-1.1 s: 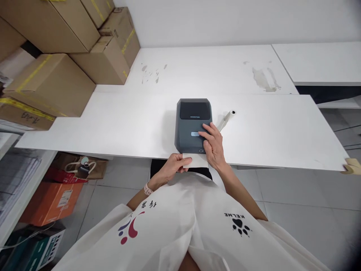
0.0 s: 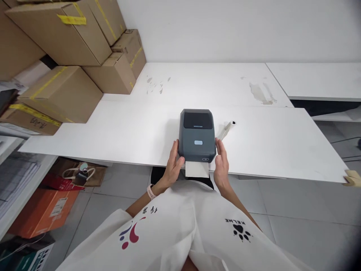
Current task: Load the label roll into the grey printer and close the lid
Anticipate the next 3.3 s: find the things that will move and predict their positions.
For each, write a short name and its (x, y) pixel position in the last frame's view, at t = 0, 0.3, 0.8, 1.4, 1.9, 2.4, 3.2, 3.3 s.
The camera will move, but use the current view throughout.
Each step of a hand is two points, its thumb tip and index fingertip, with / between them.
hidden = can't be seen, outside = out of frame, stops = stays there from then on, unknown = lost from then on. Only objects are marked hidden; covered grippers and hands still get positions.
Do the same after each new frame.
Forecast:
grey label printer with hinged lid: (197, 135) (198, 134) (197, 108) stops
large white label roll: (195, 129) (195, 129) (195, 129) (195, 130) (230, 99) (223, 105) stops
small white label roll: (232, 124) (232, 124) (232, 124) (232, 124) (232, 124) (232, 124) (194, 132) (195, 133)
left hand: (182, 155)/(177, 139) (177, 150)/(178, 135) (183, 135)/(180, 125) (181, 135)/(181, 126) (181, 135)/(181, 126) (181, 135)/(181, 126) (185, 134)/(182, 125) (187, 134)/(182, 124)
right hand: (217, 154)/(221, 138) (218, 154)/(220, 136) (213, 78)/(233, 47) (194, 138)/(187, 124) (223, 102)/(230, 91) (232, 129)/(230, 121) (194, 144)/(190, 140) (195, 153)/(192, 147)

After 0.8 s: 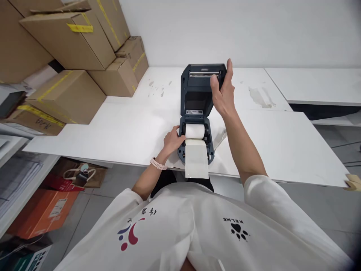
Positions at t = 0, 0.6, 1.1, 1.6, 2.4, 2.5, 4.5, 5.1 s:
grey label printer with hinged lid: (197, 111) (196, 112) (196, 112) (196, 112) (196, 112) (196, 112) (197, 137) (197, 136)
large white label roll: (195, 131) (194, 132) (229, 102) (222, 108) stops
small white label roll: (231, 126) (231, 126) (231, 126) (231, 127) (194, 134) stops
left hand: (183, 137)/(180, 127) (181, 137)/(181, 129) (181, 137)/(181, 128) (181, 137)/(181, 128) (185, 136)/(182, 127) (187, 136)/(182, 126) (191, 141)/(185, 132) (195, 164)/(195, 175)
right hand: (212, 83)/(230, 55) (194, 141)/(187, 126) (222, 105)/(229, 95) (231, 131)/(229, 124) (193, 146)/(190, 142) (195, 154)/(191, 148) (208, 149)/(200, 140) (207, 151)/(198, 144)

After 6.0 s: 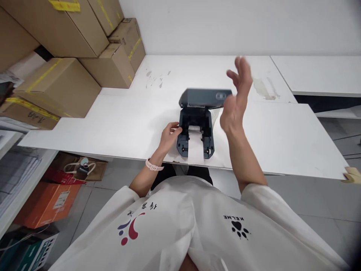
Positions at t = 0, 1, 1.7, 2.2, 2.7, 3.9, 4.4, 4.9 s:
grey label printer with hinged lid: (199, 114) (196, 99) (196, 99) (196, 99) (196, 99) (196, 99) (196, 112) (197, 123)
large white label roll: (224, 99) (224, 99) (224, 99) (234, 100) (192, 116) (193, 120) stops
small white label roll: (195, 129) (191, 129) (227, 123) stops
left hand: (181, 128)/(179, 125) (183, 131)/(180, 113) (181, 126)/(179, 109) (182, 125)/(180, 110) (182, 125)/(184, 109) (192, 134)/(179, 118) (174, 125)/(172, 123) unknown
right hand: (232, 98)/(237, 58) (194, 131)/(188, 128) (229, 124)/(228, 115) (222, 95)/(219, 92) (191, 125)/(187, 115) (226, 75)/(222, 66) unknown

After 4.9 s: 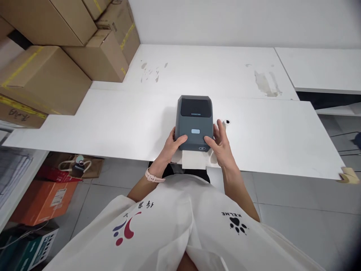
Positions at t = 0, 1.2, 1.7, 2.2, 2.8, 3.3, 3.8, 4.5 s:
grey label printer with hinged lid: (195, 123) (194, 125) (194, 125) (197, 116) (194, 97) stops
large white label roll: (191, 121) (191, 121) (191, 121) (191, 121) (191, 121) (202, 115) (222, 97) (220, 99)
small white label roll: (227, 122) (227, 122) (227, 122) (227, 122) (227, 122) (227, 122) (227, 122) (215, 112)
right hand: (204, 136)/(217, 118) (197, 130)/(213, 110) (213, 138)/(217, 117) (225, 121)/(227, 99) (198, 84)/(202, 64) (201, 124)/(192, 101) (215, 99)/(221, 87) (212, 122)/(204, 111)

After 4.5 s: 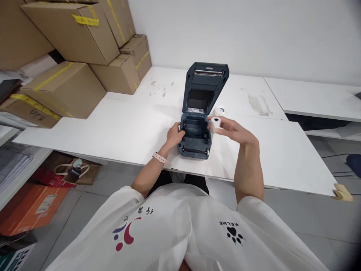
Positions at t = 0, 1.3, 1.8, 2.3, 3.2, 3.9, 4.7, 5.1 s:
grey label printer with hinged lid: (197, 111) (197, 111) (197, 110) (196, 133) (195, 133) (199, 129) (197, 111) (197, 111)
small white label roll: (215, 123) (194, 133) (194, 133) hidden hidden hidden (193, 129) (215, 129)
left hand: (182, 132)/(182, 125) (190, 130)/(184, 123) (192, 150)/(180, 135) unknown
right hand: (212, 131)/(205, 122) (197, 156)/(193, 147) (236, 68)/(230, 60) (207, 145)/(198, 135) (203, 147)/(199, 138) (215, 139)/(223, 112) (192, 128)/(190, 127) (213, 136)/(208, 128)

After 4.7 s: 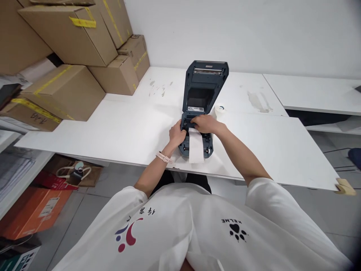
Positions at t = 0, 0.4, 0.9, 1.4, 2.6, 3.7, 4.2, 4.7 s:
grey label printer with hinged lid: (198, 109) (198, 109) (198, 109) (198, 109) (198, 109) (197, 131) stops
large white label roll: (219, 111) (219, 111) (219, 111) (235, 104) (196, 127) stops
small white label roll: (194, 128) (216, 127) (228, 131) stops
right hand: (193, 126)/(190, 126) (214, 134)/(209, 127) (227, 125)/(227, 116) (225, 101)/(218, 98) (190, 159)/(186, 145) (208, 137)/(217, 121) (204, 140)/(213, 130) (204, 138)/(215, 125)

